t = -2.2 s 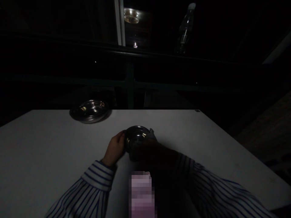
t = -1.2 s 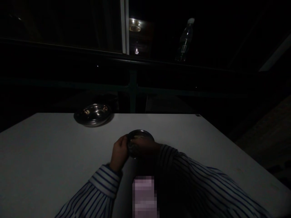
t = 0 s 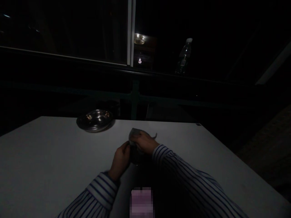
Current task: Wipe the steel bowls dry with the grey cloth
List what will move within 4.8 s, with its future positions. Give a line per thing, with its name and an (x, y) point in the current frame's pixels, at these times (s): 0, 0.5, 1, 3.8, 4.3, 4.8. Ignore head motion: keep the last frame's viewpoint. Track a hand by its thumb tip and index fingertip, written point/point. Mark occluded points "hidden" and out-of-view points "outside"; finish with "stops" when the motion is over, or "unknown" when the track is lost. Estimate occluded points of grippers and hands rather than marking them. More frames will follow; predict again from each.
grey cloth: (136, 136) (137, 141) (154, 150) hidden (129, 157) (127, 151)
left hand: (132, 144)/(134, 141) (132, 144)/(135, 141) (130, 145)/(134, 142) (126, 143)/(129, 141) (125, 145)/(130, 142) unknown
right hand: (137, 143)/(132, 143) (138, 141)/(136, 142) (153, 147)/(149, 149) unknown

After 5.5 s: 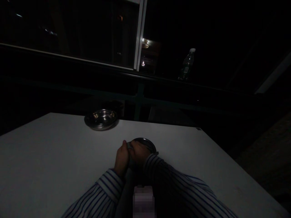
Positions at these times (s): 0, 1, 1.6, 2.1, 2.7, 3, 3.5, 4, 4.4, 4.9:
grey cloth: (131, 153) (132, 149) (147, 141) (153, 155) (133, 157) (145, 139) (171, 160) (174, 174) stops
left hand: (128, 139)/(135, 145) (130, 139)/(134, 143) (130, 140)/(135, 145) (131, 141)/(134, 145) (130, 139)/(134, 146) (131, 141)/(133, 151) (134, 143)/(136, 151) (134, 143)/(136, 150) (133, 144)/(135, 146) (132, 140)/(134, 137)
right hand: (132, 150)/(130, 150) (129, 139)/(129, 139) (146, 137)/(145, 136) (150, 154)/(147, 152) (131, 145)/(129, 143) (143, 130)/(142, 128) (176, 147)/(173, 145) (177, 157)/(176, 150) (166, 151)/(163, 152) (160, 147)/(160, 153)

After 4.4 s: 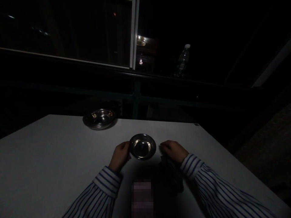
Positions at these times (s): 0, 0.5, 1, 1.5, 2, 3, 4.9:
small steel bowl: (143, 147) (142, 142) (147, 142) (158, 132) (177, 130) (178, 128) (178, 131)
left hand: (131, 142)/(133, 144) (129, 138)/(131, 135) unknown
right hand: (162, 147)/(160, 149) (157, 143)/(157, 149) (162, 139)/(161, 144) (173, 134)/(170, 136) (189, 128)/(185, 129) (188, 128)/(184, 129) (151, 186)/(149, 178)

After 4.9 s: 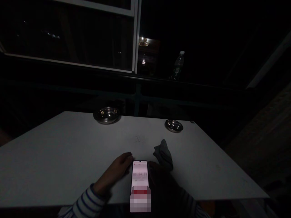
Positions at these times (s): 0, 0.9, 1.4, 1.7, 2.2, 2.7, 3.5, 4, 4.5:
deeper steel bowl: (107, 114) (107, 114) (107, 114) (107, 114) (107, 114) (107, 114) (106, 115) (106, 114) (103, 108)
left hand: (134, 156)/(133, 155) (131, 147)/(133, 147) (114, 128)/(115, 132) (101, 120)/(102, 123) (90, 114)/(92, 115) (92, 115)/(95, 117) (93, 115)/(96, 118) (94, 115)/(96, 117) (91, 107)/(96, 111)

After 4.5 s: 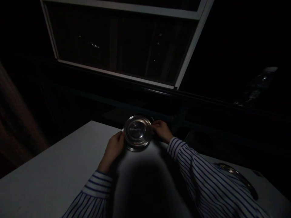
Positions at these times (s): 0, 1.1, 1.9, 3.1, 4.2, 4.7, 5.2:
deeper steel bowl: (137, 131) (201, 184) (206, 194) outside stops
left hand: (126, 132)/(128, 134) (179, 173)/(174, 163) (181, 183)/(176, 174) outside/(243, 212) outside outside/(237, 212) outside
right hand: (151, 126)/(151, 125) (210, 187)/(201, 175) outside outside/(262, 215) outside outside/(262, 211) outside

